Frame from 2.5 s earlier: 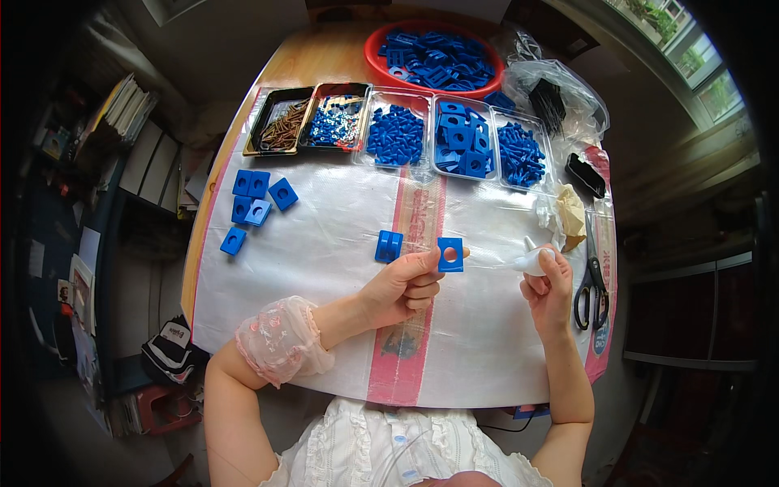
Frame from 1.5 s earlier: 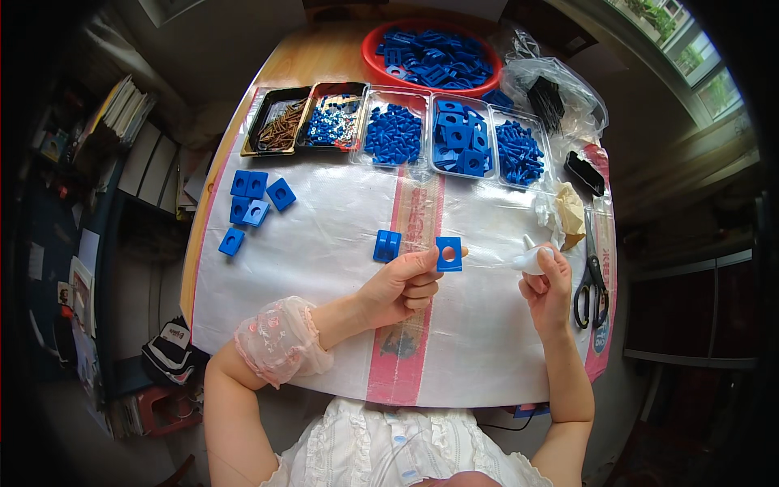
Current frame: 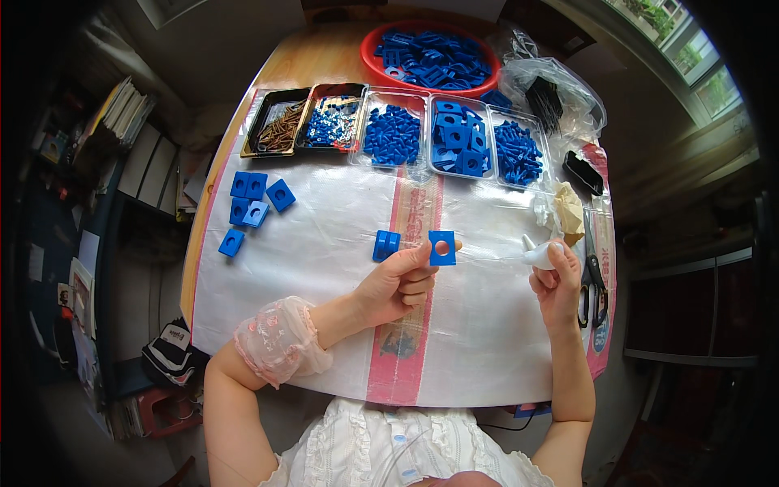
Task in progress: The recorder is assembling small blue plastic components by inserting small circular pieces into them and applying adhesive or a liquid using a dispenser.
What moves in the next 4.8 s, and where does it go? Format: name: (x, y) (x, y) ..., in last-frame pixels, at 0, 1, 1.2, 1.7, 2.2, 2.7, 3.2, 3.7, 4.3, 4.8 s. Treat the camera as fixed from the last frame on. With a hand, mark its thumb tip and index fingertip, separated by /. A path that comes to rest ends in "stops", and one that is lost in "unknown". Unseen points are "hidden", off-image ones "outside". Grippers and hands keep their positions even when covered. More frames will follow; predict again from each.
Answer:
blue square plate with round hole: (442, 248) (447, 257) (448, 258) (448, 257) (448, 257) (448, 257) (447, 256) (454, 264) stops

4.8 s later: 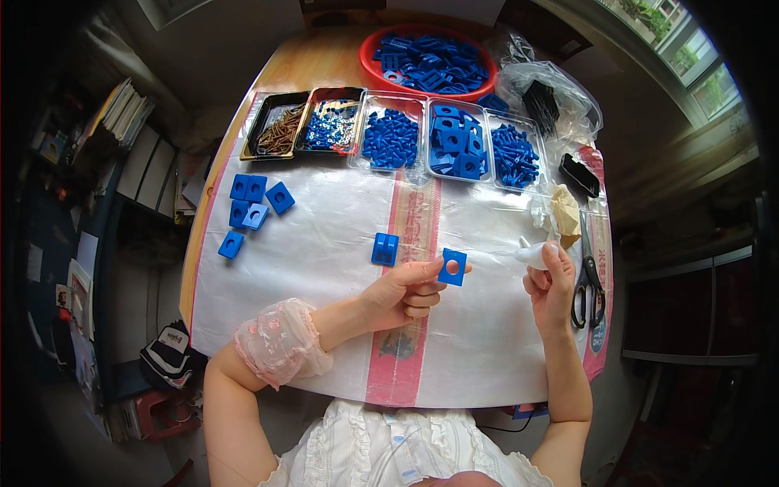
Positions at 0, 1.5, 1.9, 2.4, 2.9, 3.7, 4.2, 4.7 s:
blue square plate with round hole: (453, 268) (446, 256) (447, 256) (446, 254) (447, 254) (441, 251) (444, 255) (446, 258)
small white glue bottle: (536, 256) (599, 232) (537, 208) (506, 215) (505, 216) (510, 224) stops
left hand: (441, 254)/(461, 272) (433, 248)/(458, 255) (433, 246)/(459, 258) (432, 247)/(458, 253) (433, 244)/(451, 254) (424, 240)/(443, 252) (424, 242)/(432, 261) (427, 248)/(435, 267)
right hand: (548, 245)/(542, 259) (598, 226)/(599, 215) (532, 204)/(535, 196) (497, 218)/(513, 210) (499, 222)/(515, 211) (440, 287)/(450, 224) (443, 281)/(437, 228) (441, 288)/(439, 235)

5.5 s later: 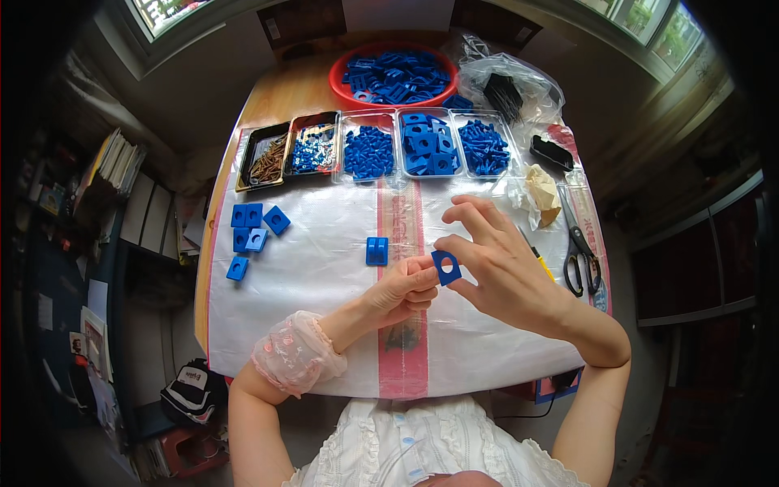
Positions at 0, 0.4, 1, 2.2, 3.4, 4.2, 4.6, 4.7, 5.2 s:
blue square plate with round hole: (447, 267) (439, 265) (440, 270) (461, 247) (431, 258) stops
blue ridged plastic block: (377, 251) (377, 251) (377, 251) (386, 241) (420, 262) stops
left hand: (433, 264)/(454, 264) (429, 262)/(456, 265) (426, 262)/(456, 274) (389, 241)/(377, 245) (410, 254)/(428, 262) (414, 261)/(433, 264) stops
right hand: (460, 276)/(450, 248) (449, 284)/(443, 248) (451, 284)/(443, 252) (468, 265)/(468, 234) (441, 277)/(435, 244) stops

